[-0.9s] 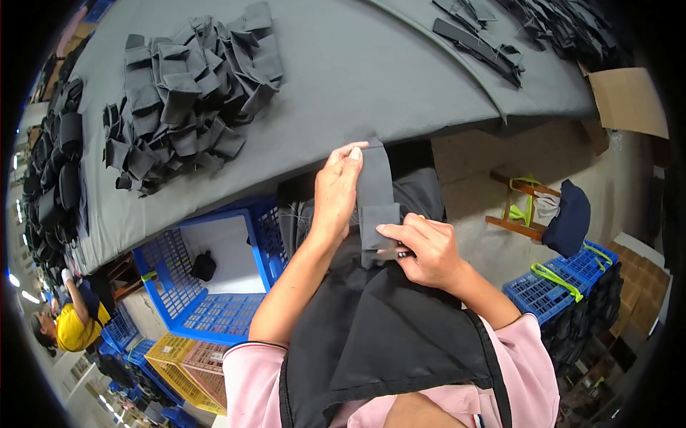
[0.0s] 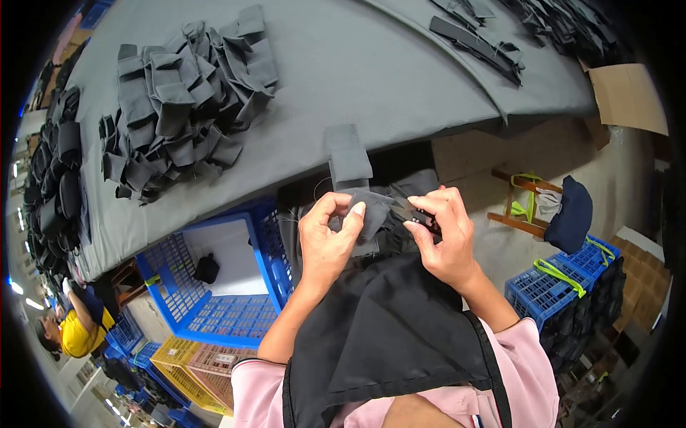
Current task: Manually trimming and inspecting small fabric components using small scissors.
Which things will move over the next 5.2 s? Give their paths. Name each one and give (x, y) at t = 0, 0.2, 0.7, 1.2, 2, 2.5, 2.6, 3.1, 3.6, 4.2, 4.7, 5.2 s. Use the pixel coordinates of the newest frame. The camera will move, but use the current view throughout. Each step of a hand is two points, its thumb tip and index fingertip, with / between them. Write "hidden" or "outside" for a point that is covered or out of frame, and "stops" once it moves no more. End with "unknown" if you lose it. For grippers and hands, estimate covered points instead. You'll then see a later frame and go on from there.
grey fabric strip with loops: (360, 197) (365, 197) (370, 200) (371, 201) (371, 199) (375, 198) (378, 200) (387, 206) (374, 211) (377, 214) stops
small black thread snips: (416, 215) (411, 212) (411, 215) (412, 216) (399, 211) (406, 211) (411, 206) (406, 164) (422, 227) (410, 224) (411, 225) (403, 228)
left hand: (360, 209)/(354, 210) (365, 207)/(359, 209) (368, 207)/(363, 210) (372, 210)/(366, 213) (376, 214)/(368, 217) (375, 200)/(362, 219) (374, 195)/(360, 218) (383, 198)/(377, 219) (363, 185)/(357, 209) (366, 191)/(366, 209) unknown
right hand: (410, 220)/(416, 200) (406, 220)/(412, 198) (414, 225)/(418, 205) (411, 222)/(415, 206) (399, 215)/(401, 199) (395, 211)/(402, 200) (406, 207)/(414, 209) (390, 167)/(388, 185) (410, 236)/(415, 218) (409, 230)/(415, 214) (411, 233)/(416, 216) (413, 236)/(413, 216)

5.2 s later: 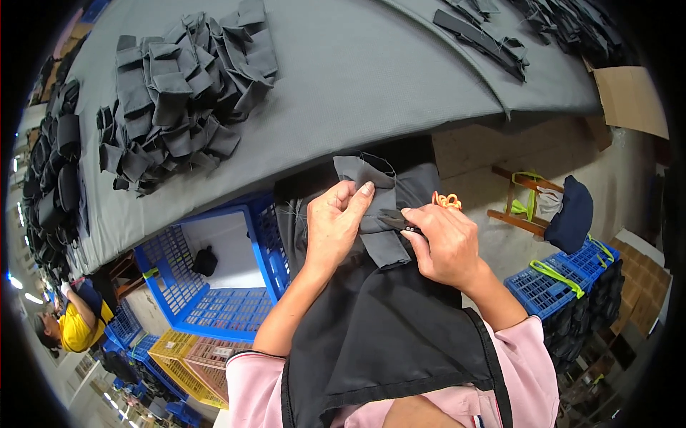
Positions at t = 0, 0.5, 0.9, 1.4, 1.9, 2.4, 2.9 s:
grey fabric strip with loops: (377, 210) (382, 212) (383, 211) (386, 212) (373, 203) (362, 165) (288, 48)
small black thread snips: (401, 223) (411, 222) (411, 230) (407, 229) (419, 227) (440, 210) (408, 211)
left hand: (367, 185)/(362, 206) (375, 188)/(366, 210) (373, 186)/(372, 204) (375, 188)/(371, 206) (370, 179)/(376, 193) (321, 140)/(360, 158) (263, 92)/(253, 69)
right hand: (411, 230)/(411, 210) (410, 229)/(407, 212) (408, 239)/(418, 224) (401, 237)/(411, 224) (415, 237)/(421, 217) (422, 212)/(419, 203) (391, 212)/(383, 217)

